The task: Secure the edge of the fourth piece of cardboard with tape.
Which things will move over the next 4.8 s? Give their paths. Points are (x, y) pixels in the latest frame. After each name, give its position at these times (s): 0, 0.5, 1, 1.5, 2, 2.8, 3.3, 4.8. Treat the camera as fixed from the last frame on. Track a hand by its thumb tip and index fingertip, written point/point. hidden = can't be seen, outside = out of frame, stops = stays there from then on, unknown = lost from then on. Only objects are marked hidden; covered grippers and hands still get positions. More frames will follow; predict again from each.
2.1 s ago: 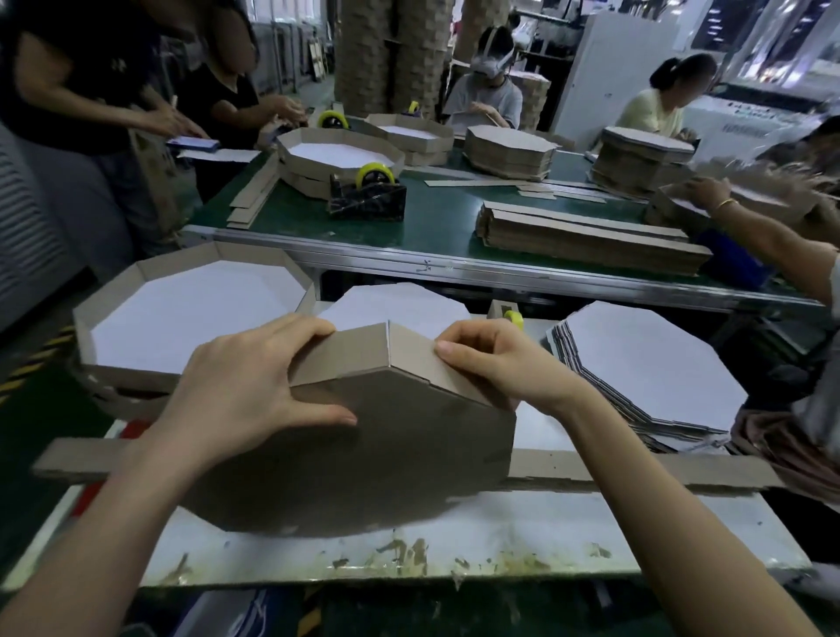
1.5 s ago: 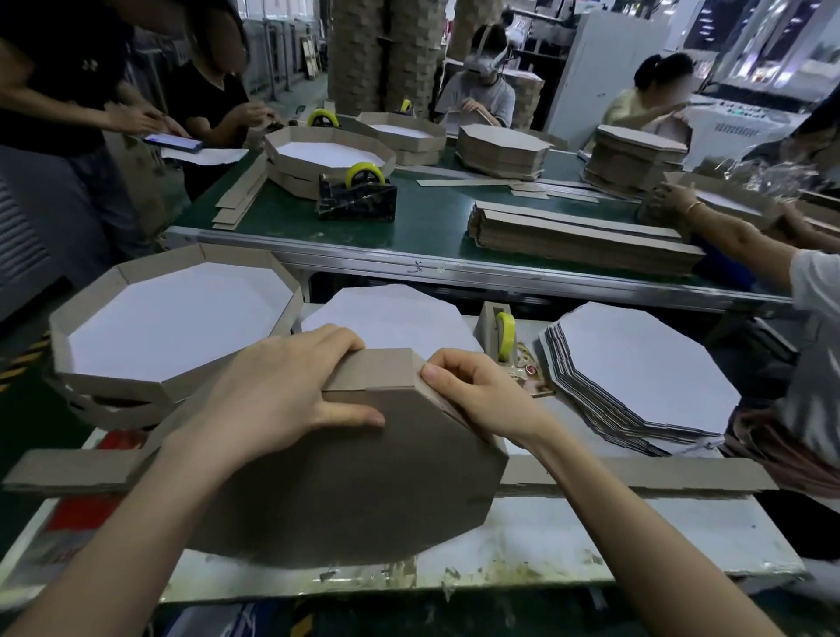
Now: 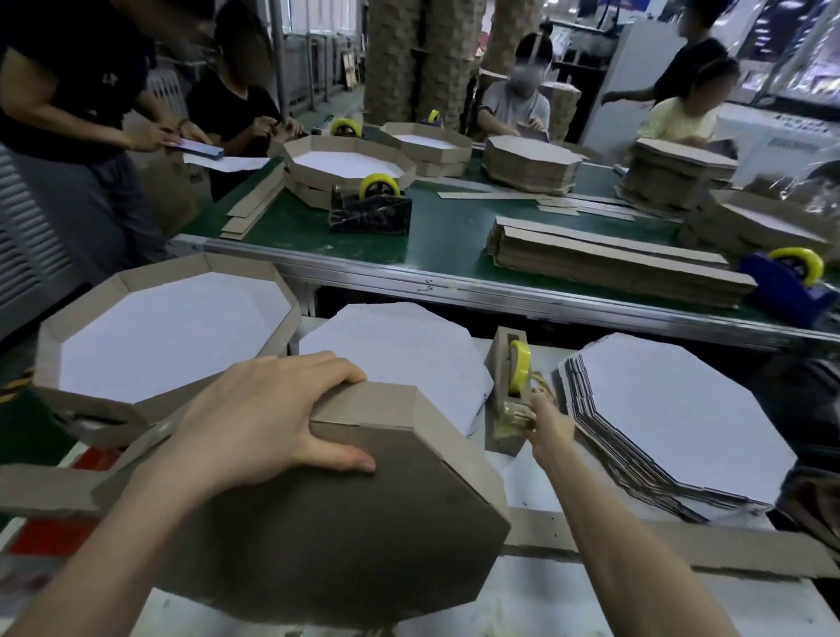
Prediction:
octagonal cardboard tray: (328, 506) (324, 506) (308, 529) (273, 578) (265, 595) (270, 582) (273, 576) (323, 511)
piece of clear tape: (521, 410) (527, 427) (458, 381) (380, 368) (353, 419) (375, 449) (378, 441) hidden
left hand: (382, 469)/(376, 381) (381, 475)/(373, 388) (383, 482)/(386, 382) (349, 402)/(351, 352) (346, 421)/(331, 440) (373, 552)/(368, 383) (372, 546)/(361, 393) (378, 462)/(410, 384)
right hand: (524, 400)/(530, 410) (527, 441)/(528, 449) (452, 384)/(448, 369) (394, 387)/(384, 346) (367, 408)/(359, 419) (385, 419)/(414, 447) (382, 425)/(441, 457) (520, 409)/(523, 413)

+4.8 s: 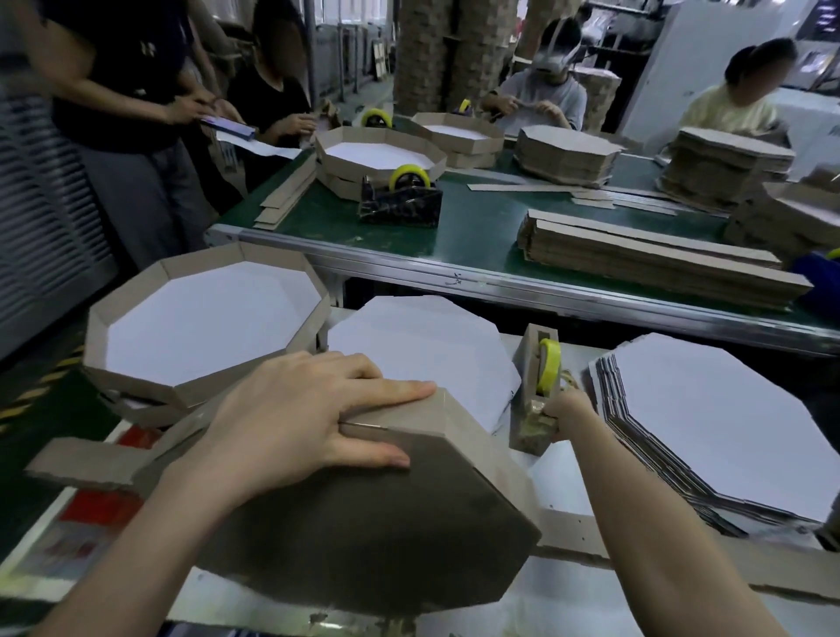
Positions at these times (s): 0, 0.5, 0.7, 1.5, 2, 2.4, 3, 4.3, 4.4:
octagonal cardboard tray: (357, 502) (356, 505) (354, 507) (310, 546) (298, 551) (299, 553) (300, 552) (288, 565) (285, 562)
piece of clear tape: hidden (550, 416) (554, 424) (441, 354) (421, 425) (429, 452) (415, 451) hidden hidden
left hand: (412, 456)/(444, 379) (413, 465)/(448, 384) (411, 463)/(445, 386) (399, 480)/(386, 380) (381, 488)/(385, 408) (381, 488)/(420, 432) (376, 494)/(395, 452) (351, 496)/(346, 396) (350, 502)/(342, 410)
right hand: (548, 408)/(551, 411) (542, 425)/(550, 435) (550, 440)/(557, 448) (442, 359)/(439, 325) (431, 425)/(430, 401) (437, 439)/(433, 413) (418, 442)/(447, 460) (337, 480)/(350, 431) (346, 467)/(355, 454)

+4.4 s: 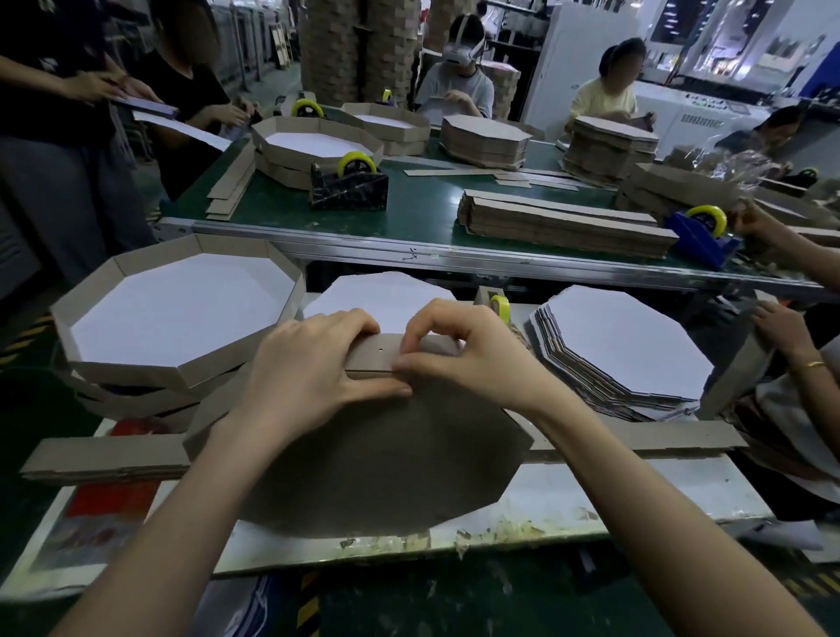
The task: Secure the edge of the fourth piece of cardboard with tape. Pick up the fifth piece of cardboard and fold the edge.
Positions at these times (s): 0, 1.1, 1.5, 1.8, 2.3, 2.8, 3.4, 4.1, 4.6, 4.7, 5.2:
octagonal cardboard tray: (365, 440) (365, 435) (365, 436) (372, 435) (366, 439) (359, 440) (349, 443) (293, 212) (195, 263) (194, 251) (183, 235)
left hand: (411, 385)/(378, 338) (411, 384)/(375, 341) (413, 386)/(375, 343) (421, 389)/(380, 343) (418, 392)/(380, 347) (403, 391)/(365, 344) (360, 391)/(334, 340) (199, 210)/(202, 196) (134, 272)/(142, 273) (106, 267)/(122, 267) (133, 284)/(27, 287)
right hand: (399, 366)/(405, 356) (395, 355)/(401, 350) (392, 356)/(399, 353) (400, 346)/(402, 322) (386, 339)/(404, 370) (436, 300)/(422, 340) (408, 331)/(441, 381) (387, 273)/(418, 195) (398, 230)/(407, 223) (385, 249)/(406, 254) (319, 226)/(309, 226)

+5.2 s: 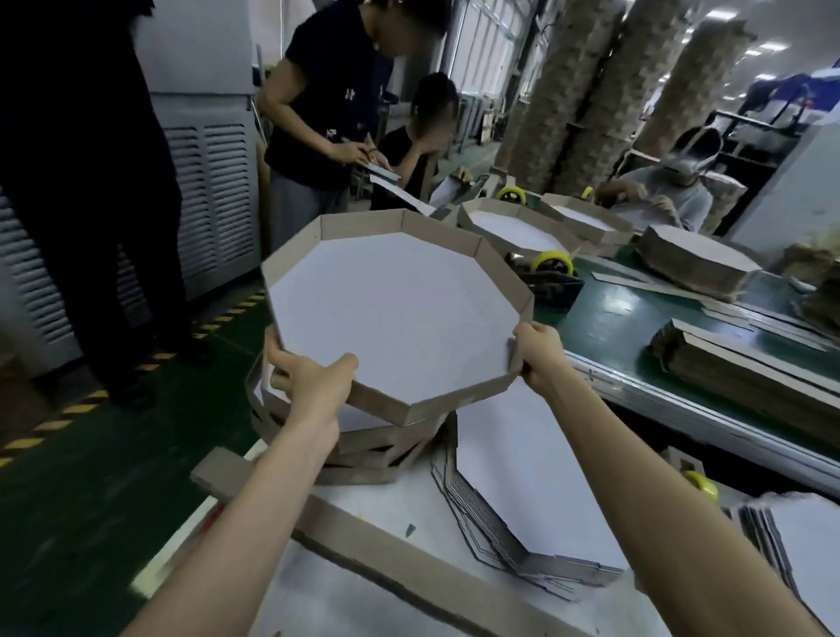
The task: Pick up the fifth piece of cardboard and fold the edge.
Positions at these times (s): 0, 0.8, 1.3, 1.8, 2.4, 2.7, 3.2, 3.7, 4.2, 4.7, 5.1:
octagonal cardboard tray: (396, 315) (365, 348) stops
octagonal cardboard sheet: (525, 479) (525, 479) (525, 479) (541, 459) (572, 439) (667, 454) outside outside outside outside outside
long creased cardboard strip: (427, 578) (427, 578) (427, 578) (427, 578) (427, 578) (427, 578) (427, 578) (427, 578) outside (530, 633) (554, 627)
left hand: (344, 354)/(269, 332) (425, 429)/(415, 408) (414, 421)/(410, 417) (471, 396)/(483, 396) (459, 436)/(476, 439) (472, 437)/(500, 443) outside/(655, 497) outside outside outside outside
right hand: (518, 336)/(506, 332) (466, 350)/(462, 354) (470, 341)/(465, 353) (485, 482)/(513, 471) (602, 505)/(583, 458) (760, 457)/(764, 476) outside (664, 582)/(636, 622) (508, 577)/(527, 578) (447, 613)/(443, 549) (470, 595)/(479, 559)

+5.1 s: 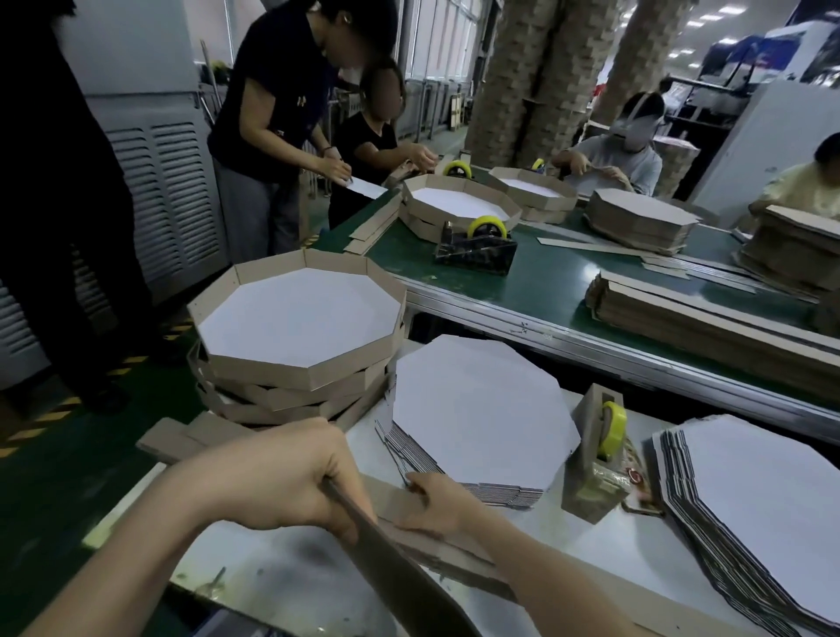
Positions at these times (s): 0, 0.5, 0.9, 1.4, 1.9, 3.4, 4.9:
octagonal cardboard sheet: (400, 575) (382, 568) (432, 593) (400, 577) (398, 584) (374, 518) (367, 542)
long creased cardboard strip: (466, 536) (509, 524) (518, 478) (606, 503) (562, 481) (357, 368) (551, 431)
left hand: (365, 536)/(391, 533) (354, 534)/(379, 529) (397, 515)/(410, 514) (413, 483)/(420, 463) (430, 474)/(426, 325) (342, 456)/(330, 318) (368, 464)/(376, 452)
right hand: (399, 522)/(412, 494) (363, 496)/(370, 457) (426, 417)/(433, 398) (540, 408)/(547, 375) (504, 437)/(509, 398) (504, 539)/(498, 492) (472, 323)/(464, 347)

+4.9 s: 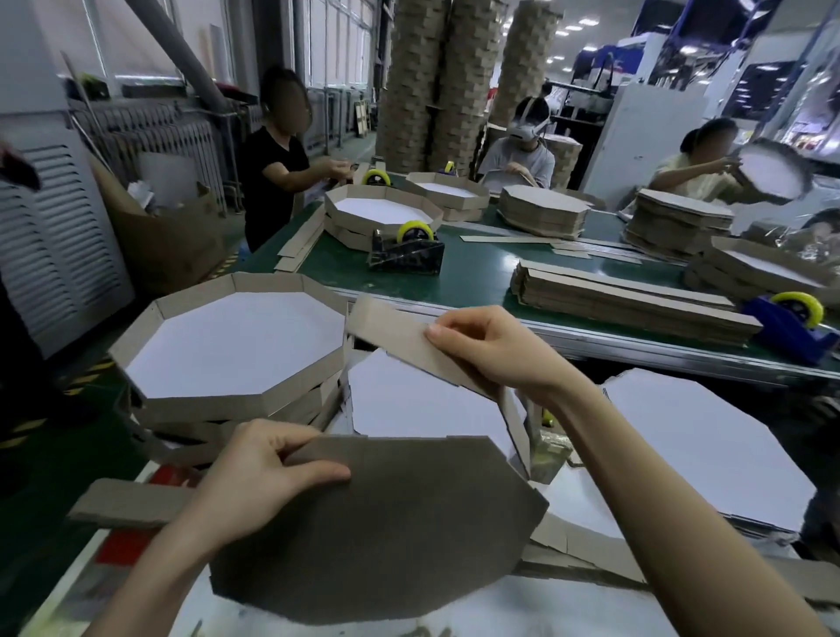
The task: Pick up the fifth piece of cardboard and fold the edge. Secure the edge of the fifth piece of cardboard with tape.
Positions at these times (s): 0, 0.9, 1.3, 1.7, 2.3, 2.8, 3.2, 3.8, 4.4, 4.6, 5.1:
octagonal cardboard sheet: (378, 528) (369, 538) (367, 539) (366, 545) (365, 549) (378, 536) (414, 508) (433, 488) (436, 490) (434, 497) (424, 508)
long creased cardboard strip: (505, 407) (414, 429) (393, 437) (401, 442) (407, 443) (431, 439) (456, 422) (482, 410) (482, 411) (481, 416) (474, 420)
piece of clear tape: hidden hidden hidden hidden hidden hidden hidden (553, 435) (557, 450) (558, 449) (510, 445)
left hand: (350, 471)/(355, 459) (327, 487)/(328, 470) (348, 488)/(333, 433) (377, 470)/(389, 428) (398, 460)/(407, 432) (398, 462)/(415, 436) (428, 442)/(443, 424) (455, 429)/(469, 414) (453, 431)/(466, 413) (449, 435)/(463, 417) (436, 440)/(452, 419)
right hand: (425, 324)/(421, 347) (387, 405)/(387, 420) (386, 409)/(383, 420) (389, 405)/(405, 433) (381, 480)/(385, 398) (516, 395)/(508, 395) (546, 439)/(548, 436) (560, 417)/(564, 427) (553, 463)/(550, 465) (555, 463)/(552, 468) (514, 439)/(507, 442)

